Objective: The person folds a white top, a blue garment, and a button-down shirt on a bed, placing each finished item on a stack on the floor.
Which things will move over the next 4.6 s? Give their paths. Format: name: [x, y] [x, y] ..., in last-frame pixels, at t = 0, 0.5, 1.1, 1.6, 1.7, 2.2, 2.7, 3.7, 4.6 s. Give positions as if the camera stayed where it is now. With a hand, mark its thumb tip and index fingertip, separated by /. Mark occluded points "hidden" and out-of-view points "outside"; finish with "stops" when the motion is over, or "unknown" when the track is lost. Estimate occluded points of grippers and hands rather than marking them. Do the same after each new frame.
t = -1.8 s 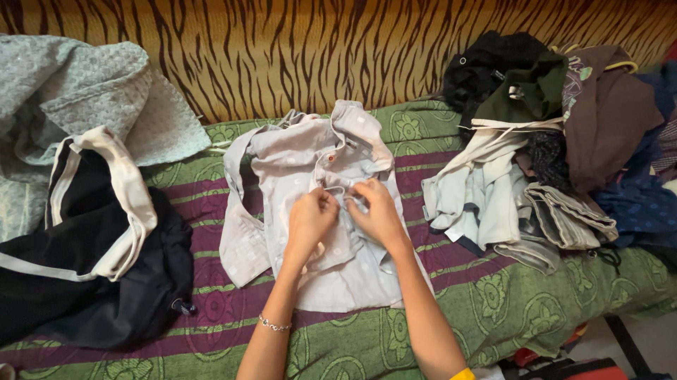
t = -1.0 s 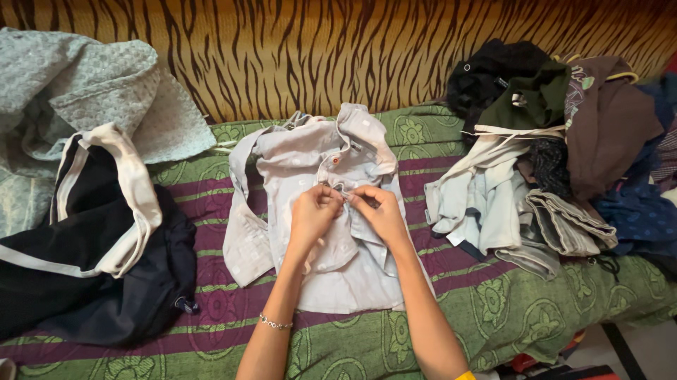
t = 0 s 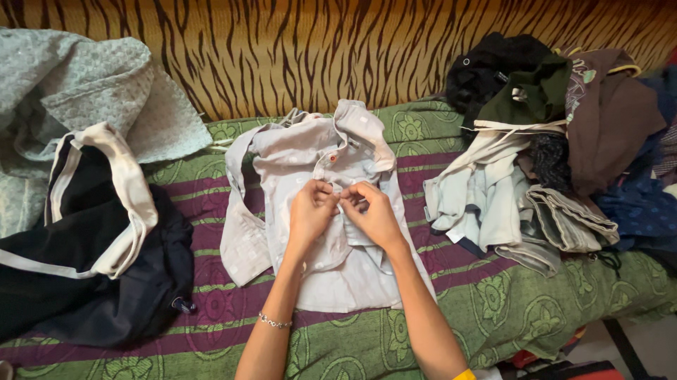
light grey dotted button-down shirt: [329, 206] [329, 206] [330, 208] [330, 209] [330, 209] [331, 218] [322, 230] [331, 261] [321, 256]
left hand: [335, 195]/[331, 192] [332, 192]/[323, 188] [299, 185]/[287, 179] [323, 235]/[279, 192] [327, 267]/[299, 219] [240, 270]/[241, 257] [259, 315]/[261, 301] [317, 367]/[325, 336] [360, 320]/[355, 265]
right hand: [343, 203]/[343, 196] [341, 204]/[344, 201] [359, 204]/[359, 202] [381, 218]/[404, 189] [381, 256]/[401, 210] [438, 253]/[436, 240] [423, 269]/[424, 254] [431, 311]/[409, 296] [304, 144]/[317, 133]

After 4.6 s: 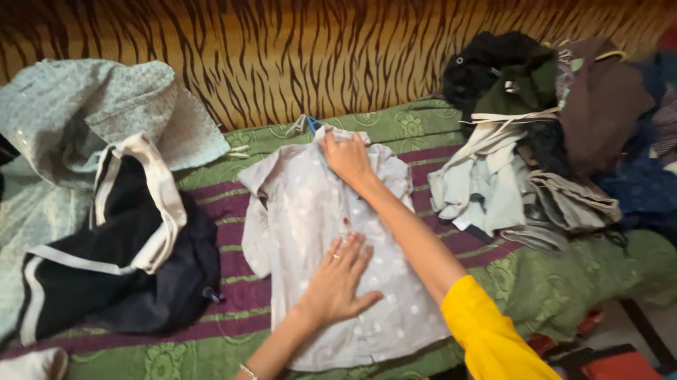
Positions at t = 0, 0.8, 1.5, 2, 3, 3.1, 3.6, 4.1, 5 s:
light grey dotted button-down shirt: [341, 243] [341, 234] [348, 247] [359, 250] [321, 245] [319, 248] [280, 241] [278, 209] outside
left hand: [380, 296]/[372, 246] [379, 289]/[377, 246] [361, 277]/[354, 242] [358, 277]/[354, 255] [320, 185]/[299, 155] [315, 186]/[299, 164] [219, 135]/[236, 142] [184, 117]/[187, 112] outside
right hand: [318, 145]/[330, 135] [315, 129]/[325, 136] [394, 230]/[397, 202] [415, 194]/[400, 193] [333, 337]/[348, 271] [342, 328]/[347, 277] [342, 279]/[347, 250] [371, 222]/[370, 212] outside

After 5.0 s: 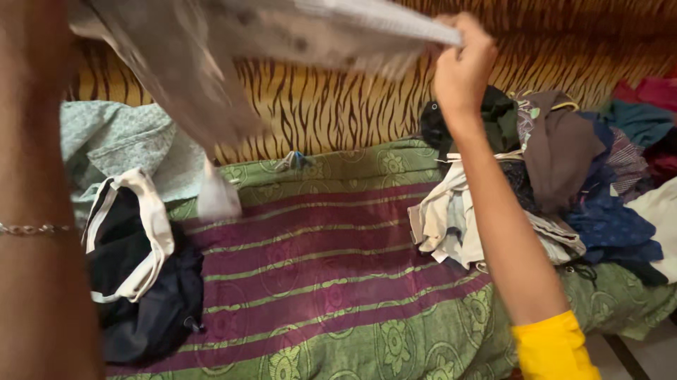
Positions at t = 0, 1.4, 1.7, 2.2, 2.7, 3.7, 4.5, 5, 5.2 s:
light grey dotted button-down shirt: [233, 42] [301, 221] [303, 219] [303, 224] [304, 222] [302, 206] [312, 228] [312, 228] [306, 230]
left hand: [93, 0]/[94, 8] [262, 328]/[265, 333] [254, 312]/[270, 325] [240, 303]/[232, 306] [254, 293]/[282, 266] [238, 233]/[237, 234] [257, 244]/[244, 248] [256, 246]/[244, 248] [251, 244]/[246, 243]
right hand: [454, 53]/[437, 26] [419, 259]/[403, 242] [417, 258]/[404, 243] [424, 246]/[409, 238] [418, 246]/[398, 236] [397, 198]/[402, 201] [399, 224]/[412, 217] [279, 310]/[263, 288] [339, 220]/[327, 200]

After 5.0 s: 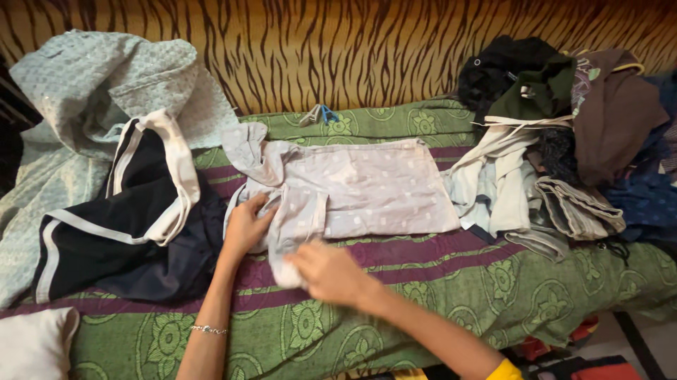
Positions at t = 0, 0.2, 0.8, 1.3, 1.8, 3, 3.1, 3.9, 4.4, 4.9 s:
left hand: [279, 206]/[266, 207] [275, 204]/[269, 203] [278, 237]/[288, 228] [285, 232]/[301, 215] [291, 223]/[296, 207] [269, 255]/[279, 221] [279, 251]/[281, 220] [272, 220]/[287, 189] [266, 199]/[268, 171] [274, 216]/[276, 204]
right hand: [302, 273]/[287, 250] [374, 185]/[363, 163] [436, 185]/[429, 182] [430, 195]/[434, 172] [418, 194]/[415, 176] [419, 212]/[403, 188] [409, 212]/[397, 183] [371, 269]/[348, 250] [388, 216]/[382, 184] [357, 219]/[368, 193]

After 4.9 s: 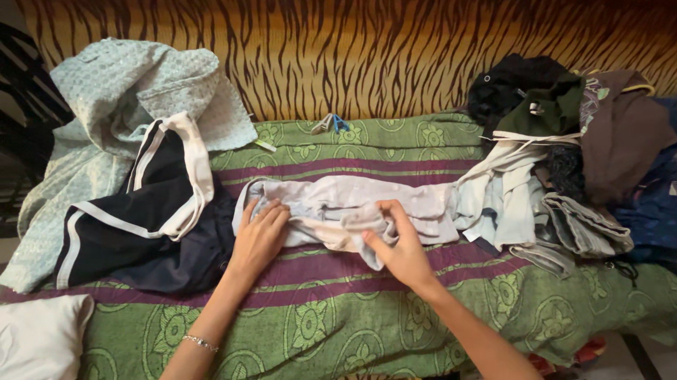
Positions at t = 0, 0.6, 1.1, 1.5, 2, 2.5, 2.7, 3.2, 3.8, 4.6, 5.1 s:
light grey dotted button-down shirt: [345, 213] [344, 208] [347, 211] [341, 213] [340, 214] [339, 208] [335, 207] [333, 214] [333, 216] [378, 213] [353, 213]
left hand: [283, 226]/[286, 213] [259, 184]/[250, 179] [271, 193]/[271, 176] [288, 202]/[281, 195] [291, 198]/[283, 191] [287, 195]/[277, 191] [315, 199]/[315, 189] [378, 228]/[369, 199] [375, 226]/[367, 198] [416, 247]/[404, 210] [409, 249]/[401, 212]
right hand: [366, 232]/[378, 207] [413, 215]/[405, 213] [445, 212]/[432, 209] [423, 221]/[436, 188] [425, 205]/[424, 200] [420, 205]/[434, 195] [423, 211]/[454, 205] [418, 220]/[433, 215] [433, 215]/[426, 212] [442, 200]/[438, 185] [324, 202]/[321, 190]

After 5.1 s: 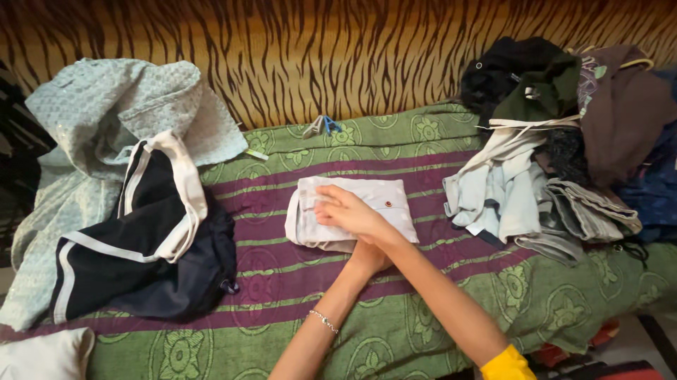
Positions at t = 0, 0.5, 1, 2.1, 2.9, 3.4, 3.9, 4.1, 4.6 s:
left hand: [411, 245]/[400, 208] [397, 239]/[387, 207] [387, 248]/[377, 208] [284, 186]/[282, 178] [290, 200]/[286, 199] [291, 199]/[284, 199] [290, 199]/[284, 200] [293, 204]/[287, 206] [298, 203]/[285, 208]
right hand: [320, 206]/[316, 194] [378, 203]/[366, 190] [381, 212]/[373, 189] [341, 208]/[340, 185] [308, 223]/[311, 209] [309, 228]/[308, 210] [311, 228]/[309, 213] [310, 209]/[312, 198] [317, 200]/[316, 183]

